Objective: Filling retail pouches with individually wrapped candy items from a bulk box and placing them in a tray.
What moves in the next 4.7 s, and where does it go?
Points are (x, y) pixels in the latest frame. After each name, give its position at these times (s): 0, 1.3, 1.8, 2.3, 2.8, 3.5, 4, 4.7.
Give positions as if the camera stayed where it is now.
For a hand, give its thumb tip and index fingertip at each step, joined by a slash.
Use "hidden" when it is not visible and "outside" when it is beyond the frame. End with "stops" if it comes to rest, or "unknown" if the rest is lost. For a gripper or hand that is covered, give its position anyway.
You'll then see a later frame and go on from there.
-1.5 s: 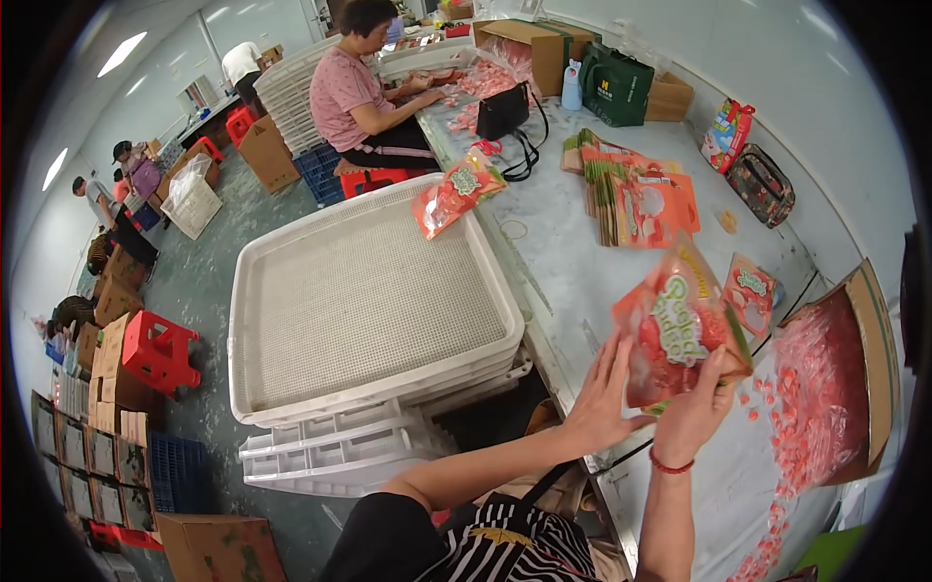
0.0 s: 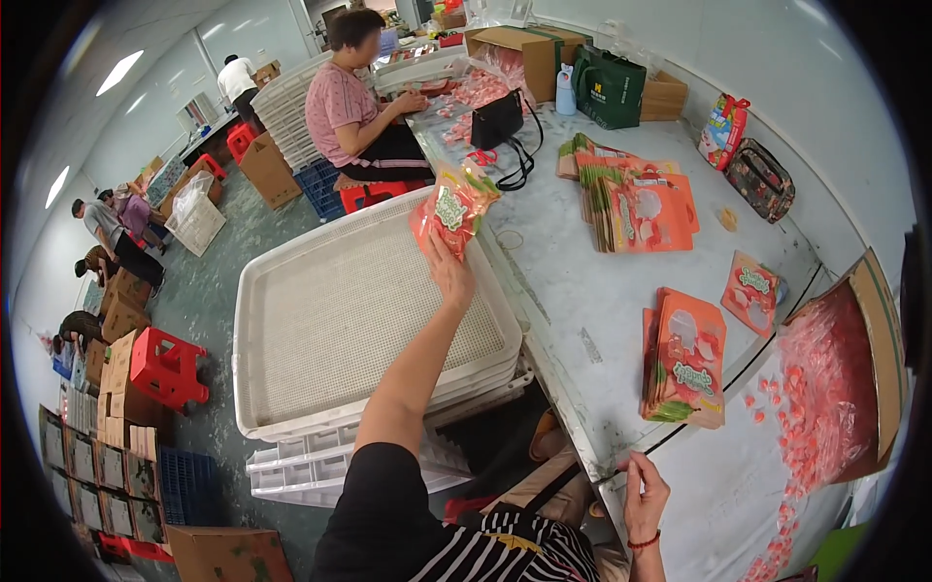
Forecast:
orange candy pouch: (689, 354) (689, 354) (705, 365) (704, 375) (717, 440) (712, 469) (705, 508) (663, 464)
left hand: (463, 246)/(429, 227) (453, 267)/(419, 233) (660, 392)/(676, 370) (685, 406)/(673, 392) (689, 484)/(688, 471) (687, 527)/(713, 519) (668, 559)/(730, 530) (651, 489)/(681, 449)
right hand: (632, 467)/(631, 454) (611, 481)/(614, 470) (621, 484)/(620, 476) (618, 497)/(621, 488) (696, 494)/(688, 492) (709, 510)/(704, 493) (715, 517)/(710, 488) (780, 434)/(794, 426)

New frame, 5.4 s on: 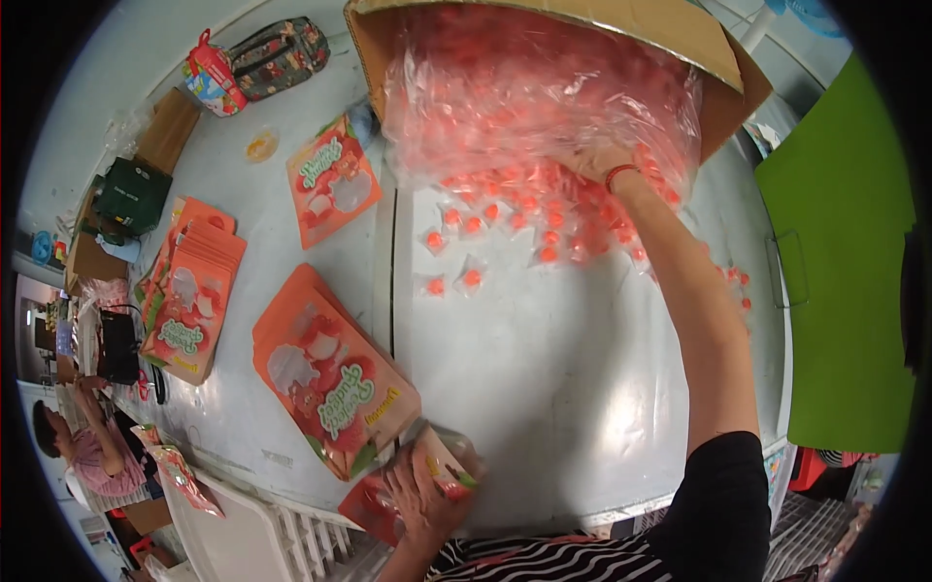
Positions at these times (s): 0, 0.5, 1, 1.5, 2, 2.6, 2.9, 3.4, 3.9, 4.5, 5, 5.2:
orange candy pouch: (412, 486) (387, 504) (388, 521) (374, 533) (373, 532) (372, 526) stops
bunch of wrapped red candies: hidden hidden (506, 428) (507, 416) (490, 444) (472, 473) stops
left hand: (470, 476)/(418, 441) (445, 489)/(382, 457) (438, 502)/(372, 476) (412, 506)/(348, 487) (411, 506)/(345, 488) (406, 502)/(345, 482) (404, 500)/(342, 480) unknown
right hand: (551, 155)/(569, 131) (588, 240)/(600, 209) (500, 395)/(499, 362) (571, 378)/(565, 352) (470, 408)/(463, 370) (573, 309)/(585, 274) (625, 320)/(610, 300) (602, 351)/(598, 309) (495, 433)/(498, 400) (482, 319)/(482, 284) (617, 270)/(588, 264) (613, 269)/(585, 264)

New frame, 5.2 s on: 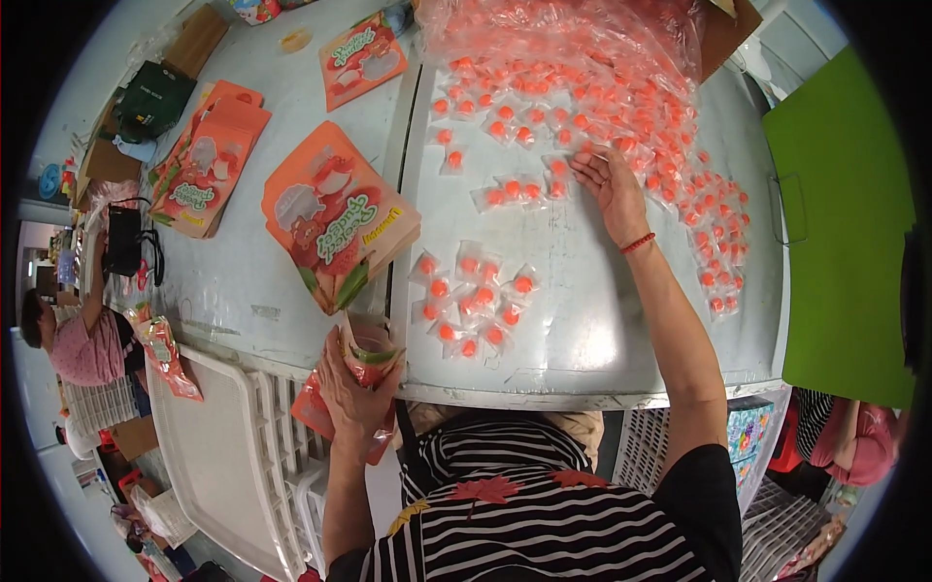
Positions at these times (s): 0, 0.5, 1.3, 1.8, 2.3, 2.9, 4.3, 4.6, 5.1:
orange candy pouch: (351, 386) (350, 389) (346, 389) (337, 403) (345, 393) (386, 364) (423, 322) (382, 334) (399, 339)
bunch of wrapped red candies: (470, 303) (470, 303) (470, 303) (470, 303) (470, 303) (470, 303) (460, 316) (503, 308) (503, 284)
left hand: (394, 367)/(331, 329) (392, 372)/(329, 331) (387, 376)/(327, 333) (388, 376)/(326, 344) (405, 373)/(334, 338) (456, 352)/(384, 307) (490, 306)/(416, 261) (452, 326)/(341, 287) (472, 327)/(405, 277)
right hand: (615, 153)/(588, 148) (587, 143)/(568, 142) (599, 126)/(586, 117) (481, 211)/(472, 178) (539, 225)/(538, 199) (551, 212)/(553, 198) (443, 278)/(442, 264) (497, 295)/(504, 241) (495, 307)/(496, 259)

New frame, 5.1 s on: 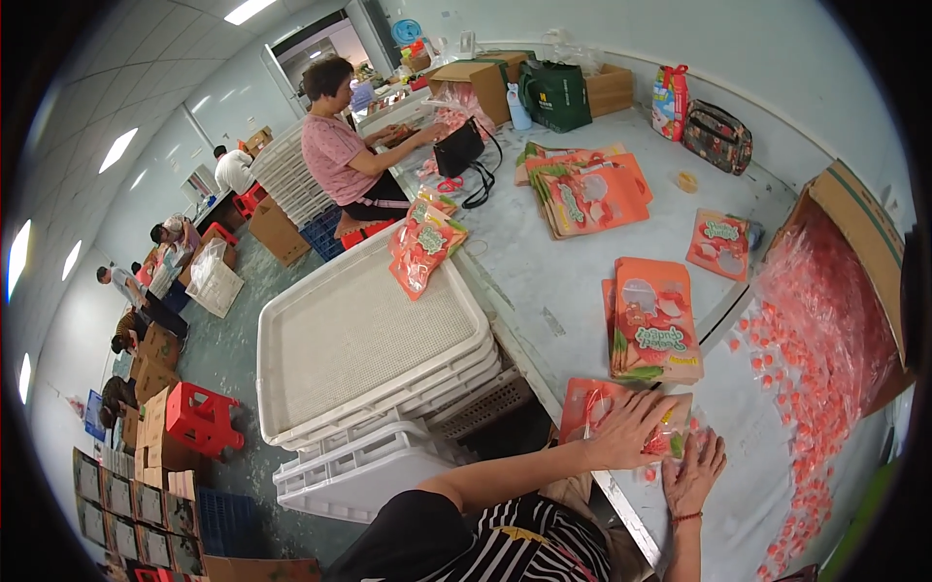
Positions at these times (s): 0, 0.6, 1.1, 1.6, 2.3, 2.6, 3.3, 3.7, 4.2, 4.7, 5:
orange candy pouch: (625, 420) (635, 415) (634, 417) (636, 419) (576, 394) (585, 396) (644, 411) (645, 413) (644, 394) (624, 382) (606, 371)
bunch of wrapped red candies: (687, 451) (716, 430) (704, 425) (718, 414) (667, 411) (675, 414) (703, 410) (690, 413) (684, 434) (677, 454) (694, 438)
left hand: (662, 455)/(672, 392) (656, 454)/(678, 394) (656, 454)/(685, 400) (662, 452)/(669, 381) (598, 418)/(574, 348) (610, 423)/(591, 352) (670, 446)/(679, 383) (668, 449)/(682, 388) (662, 413)/(660, 370) (639, 399)/(610, 331) (621, 398)/(587, 329)
right hand: (666, 461)/(695, 434) (714, 418)/(716, 419) (709, 414)/(713, 409) (730, 418)/(745, 398) (633, 409)/(672, 390) (659, 416)/(674, 401) (705, 406)/(701, 409) (680, 418)/(685, 421) (657, 380)/(681, 365) (639, 454)/(678, 427) (677, 447)/(697, 428)

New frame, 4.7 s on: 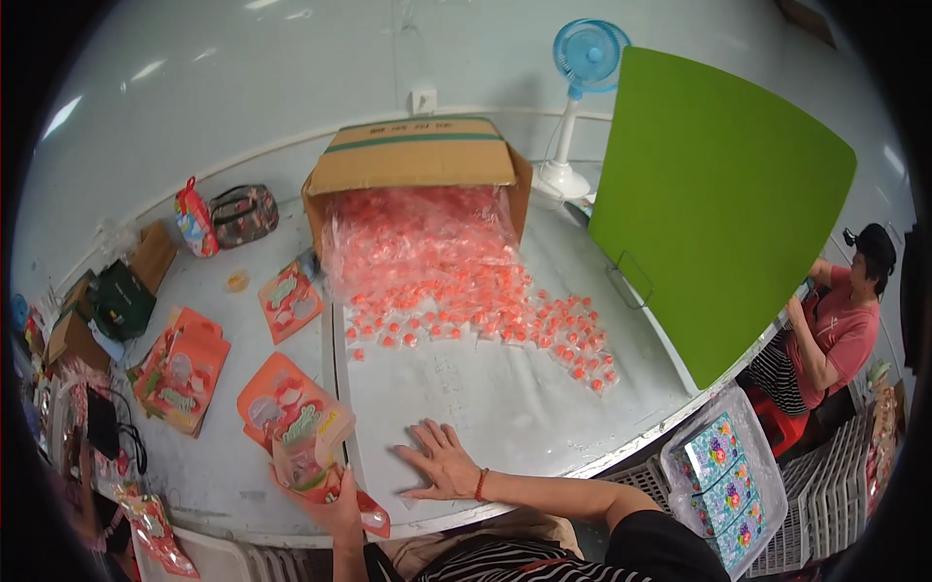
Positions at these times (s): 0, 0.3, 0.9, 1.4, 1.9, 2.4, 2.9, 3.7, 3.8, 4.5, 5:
orange candy pouch: (320, 473) (307, 479) (345, 480) (354, 467) (373, 454) (396, 466) (397, 464) (401, 471) (397, 474) (405, 460) (331, 482)
bunch of wrapped red candies: (422, 448) (420, 423) (412, 445) (370, 431) hidden hidden hidden hidden hidden hidden hidden
left hand: (344, 467)/(271, 459) (338, 479)/(263, 473) (387, 480)/(305, 463) (414, 456)/(342, 431) (411, 446)/(326, 419) (376, 450)/(389, 452) (379, 451)/(388, 444) (368, 460)/(375, 454) (374, 469)/(376, 463) (384, 465)/(374, 467) (300, 489)/(293, 471)
right hand: (403, 482)/(394, 439) (420, 442)/(412, 417) (403, 449)/(398, 440) (363, 425)/(368, 418) (399, 448)/(390, 437) (429, 471)/(410, 453) (425, 465)/(429, 444) (435, 455)/(435, 443) (429, 459)/(427, 447) (425, 440)/(424, 425) (374, 450)/(378, 428)

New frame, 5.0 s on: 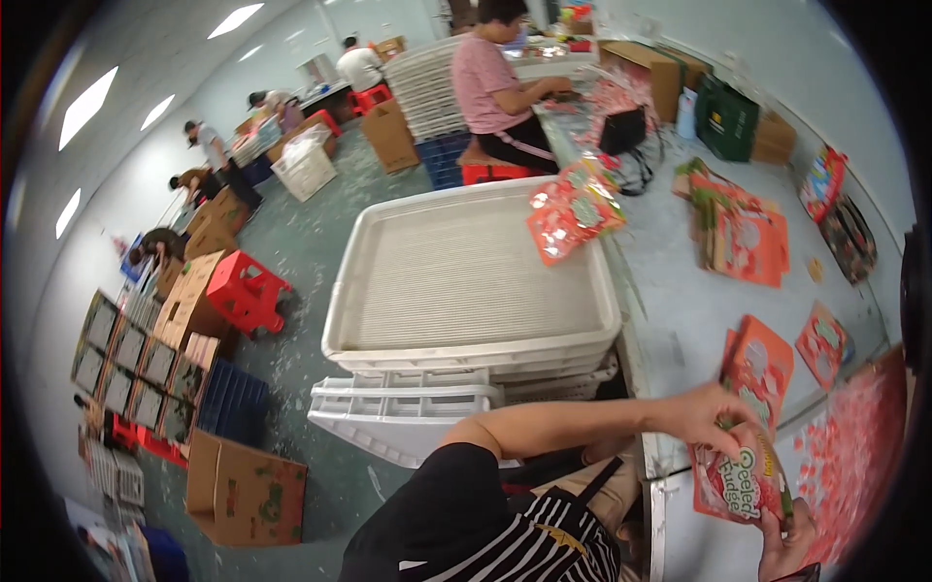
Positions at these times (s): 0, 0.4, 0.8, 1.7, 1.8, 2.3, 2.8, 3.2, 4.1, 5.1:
orange candy pouch: (735, 474) (659, 455) (685, 458) (762, 487) (759, 488) (762, 462) (675, 315) (590, 217) (620, 250) (668, 288)
orange candy pouch: (759, 371) (759, 371) (759, 371) (759, 371) (759, 371) (759, 371) (759, 371) (759, 371) (759, 371) (767, 437)
left hand: (741, 452)/(749, 437) (691, 442)/(703, 422) (681, 462)/(682, 437) (694, 487)/(702, 481) (691, 490)/(700, 484) (684, 479)/(701, 448) (651, 409)/(654, 369) (577, 261)/(564, 229) (620, 278)/(596, 244) (736, 491)/(737, 470)
right hand: (761, 514)/(773, 511) (728, 454)/(722, 435) (750, 458)/(750, 443) (735, 508)/(732, 500) (731, 506)/(727, 500) (745, 492)/(734, 493) (651, 426)/(687, 389) (672, 471)/(676, 455) (656, 509)/(660, 498) (718, 508)/(717, 499)

